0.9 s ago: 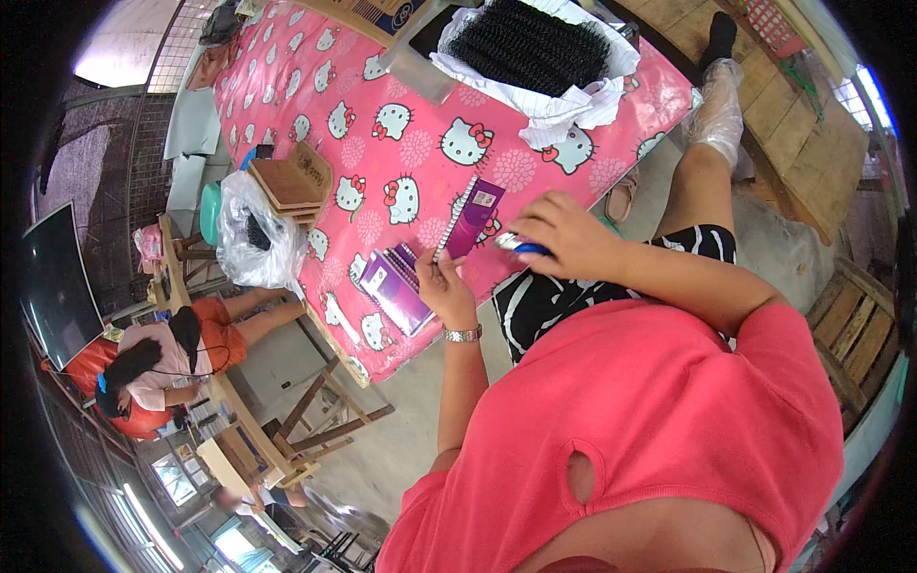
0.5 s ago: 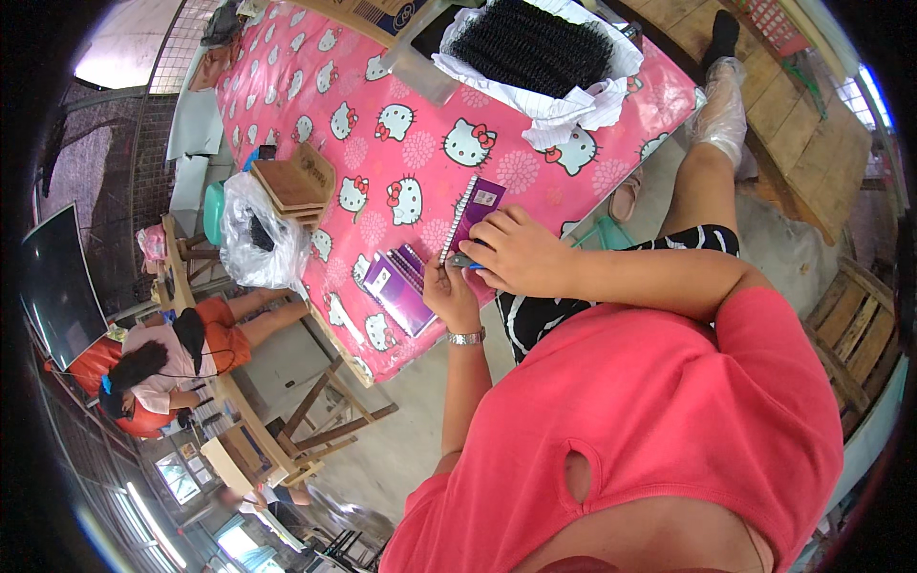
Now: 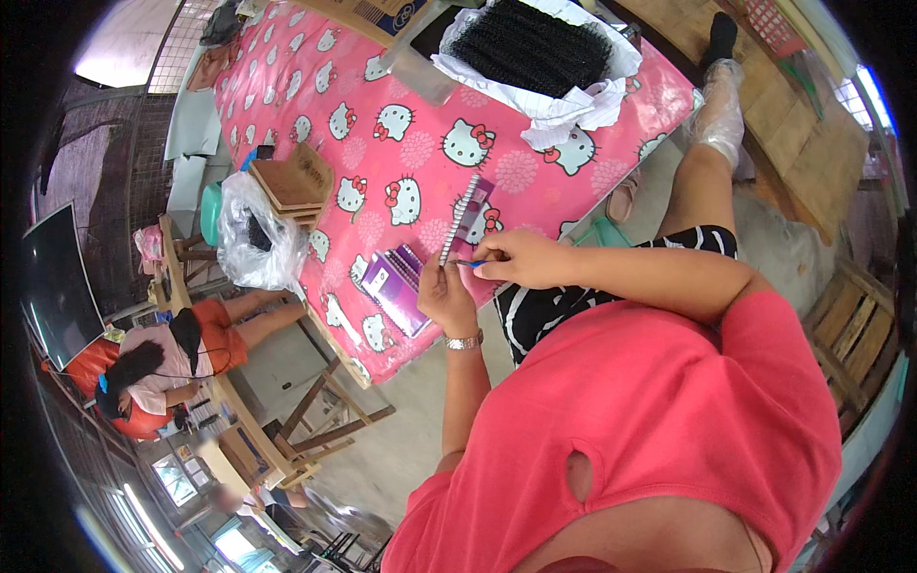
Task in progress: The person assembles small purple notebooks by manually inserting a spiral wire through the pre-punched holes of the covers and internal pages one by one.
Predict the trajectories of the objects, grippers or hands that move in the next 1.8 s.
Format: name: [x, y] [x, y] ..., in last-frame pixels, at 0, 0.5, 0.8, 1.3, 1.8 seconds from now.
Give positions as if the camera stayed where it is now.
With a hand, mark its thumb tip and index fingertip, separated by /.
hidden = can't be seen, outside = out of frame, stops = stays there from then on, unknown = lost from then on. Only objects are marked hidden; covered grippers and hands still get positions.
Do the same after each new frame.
small purple spiral notebook: [467, 219] [395, 327] [398, 290] stops
blue-handled pliers: [474, 264] [510, 240] [501, 248] [462, 293] hidden
left hand: [443, 262]/[437, 252] [355, 275]/[358, 269] [389, 281]/[372, 262] [409, 305]/[382, 293] [405, 311]/[375, 315]
right hand: [481, 273]/[487, 269] [517, 253]/[512, 228] [508, 262]/[499, 238] [473, 293]/[457, 277] [451, 292]/[443, 287]

